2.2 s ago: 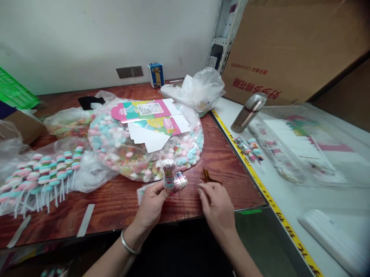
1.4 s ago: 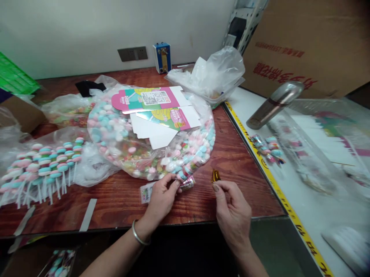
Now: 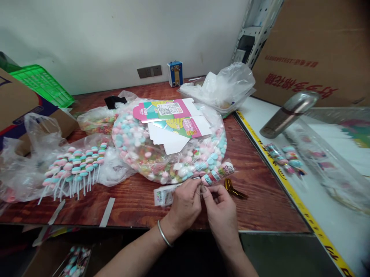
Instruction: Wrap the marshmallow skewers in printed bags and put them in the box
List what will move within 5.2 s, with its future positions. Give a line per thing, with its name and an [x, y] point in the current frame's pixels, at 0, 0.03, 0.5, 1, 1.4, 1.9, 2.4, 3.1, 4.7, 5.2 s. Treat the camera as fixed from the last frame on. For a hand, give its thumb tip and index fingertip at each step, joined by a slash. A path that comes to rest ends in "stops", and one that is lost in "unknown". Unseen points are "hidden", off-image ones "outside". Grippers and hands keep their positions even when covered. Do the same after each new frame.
marshmallow skewer in printed bag: [216, 175] [216, 174] [214, 189] [214, 240] [136, 244] hidden hidden hidden hidden hidden
clear printed bag: hidden hidden hidden hidden hidden hidden hidden [227, 194] [179, 193] [175, 193]
left hand: [199, 186]/[206, 182] [198, 185]/[206, 182] [201, 184]/[209, 179] [225, 253]/[238, 245] [128, 234]/[137, 227] [80, 247]/[77, 239] [187, 196]/[191, 180] [186, 196]/[189, 182] unknown
right hand: [203, 186]/[204, 189] [203, 185]/[204, 188] [206, 192]/[203, 186] [208, 220]/[204, 220] [178, 213]/[175, 216] [189, 190]/[187, 187] [191, 194]/[189, 191] [236, 203]/[235, 200] [196, 211]/[196, 197] [187, 204]/[185, 196]

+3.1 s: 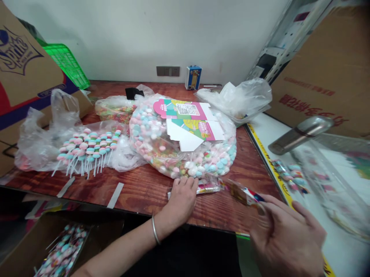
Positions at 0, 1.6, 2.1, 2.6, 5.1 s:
clear printed bag: [243, 194] [196, 187] [189, 187] [123, 175] [204, 186]
right hand: [251, 203]/[250, 201] [212, 205]/[213, 193] [201, 198]/[200, 191] [142, 168]/[142, 166] [231, 251]/[229, 262]

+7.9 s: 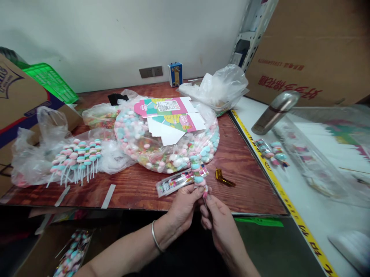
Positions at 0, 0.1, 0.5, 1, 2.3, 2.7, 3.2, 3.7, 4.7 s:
clear printed bag: [198, 175] [196, 172] [187, 173] [175, 175] [187, 166] [188, 166] [189, 166] [192, 164] [209, 163]
pastel marshmallow skewer: [199, 178] [197, 175] [188, 176] [175, 177] [186, 169] [187, 168] [188, 168] [190, 166] [207, 165]
right hand: [206, 193]/[202, 203] [208, 192]/[204, 190] unknown

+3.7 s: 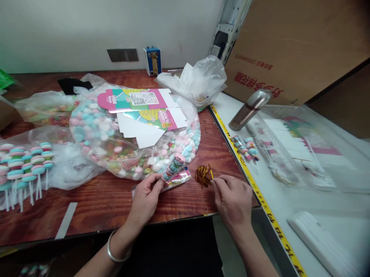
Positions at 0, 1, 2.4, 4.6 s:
clear printed bag: [173, 168] [192, 170] [189, 160] outside
pastel marshmallow skewer: [171, 171] [190, 172] [187, 162] outside
left hand: [164, 179]/[167, 179] [174, 181]/[180, 172] [179, 176]/[183, 174] [69, 248]/[71, 255]
right hand: [217, 180]/[215, 180] [185, 186]/[183, 188] [182, 180]/[179, 180] [182, 176]/[185, 166]

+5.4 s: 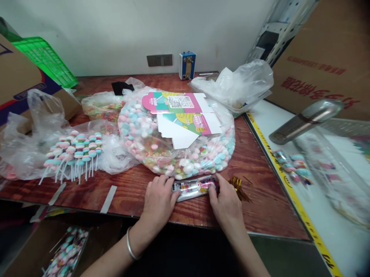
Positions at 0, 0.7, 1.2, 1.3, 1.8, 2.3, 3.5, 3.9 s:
clear printed bag: hidden hidden hidden hidden hidden [203, 185] [239, 177] [214, 186]
left hand: [177, 190]/[175, 180] [201, 207]/[197, 196] [199, 205]/[203, 192] [200, 204]/[205, 191] [199, 201]/[203, 191] [199, 201]/[202, 191] [198, 204]/[207, 192] [215, 183]/[218, 180]
right hand: [214, 183]/[215, 173] [209, 181]/[207, 174] [208, 184]/[212, 181] [207, 185]/[211, 184] [208, 177]/[211, 175] [218, 181]/[212, 174] [268, 171]/[264, 168] [232, 180]/[232, 172]

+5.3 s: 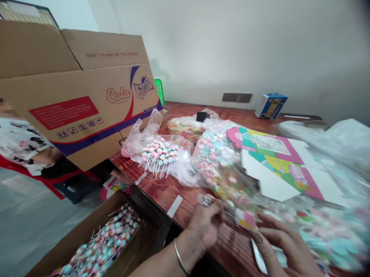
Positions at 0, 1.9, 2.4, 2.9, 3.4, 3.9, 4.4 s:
clear printed bag: [228, 212] [295, 229] [296, 237] [313, 247] [345, 274] [355, 274] [343, 269]
left hand: [223, 202]/[215, 204] [305, 220]/[302, 219] [306, 223]/[305, 229] [331, 234]/[322, 241] outside/[358, 276] outside outside/[360, 267]

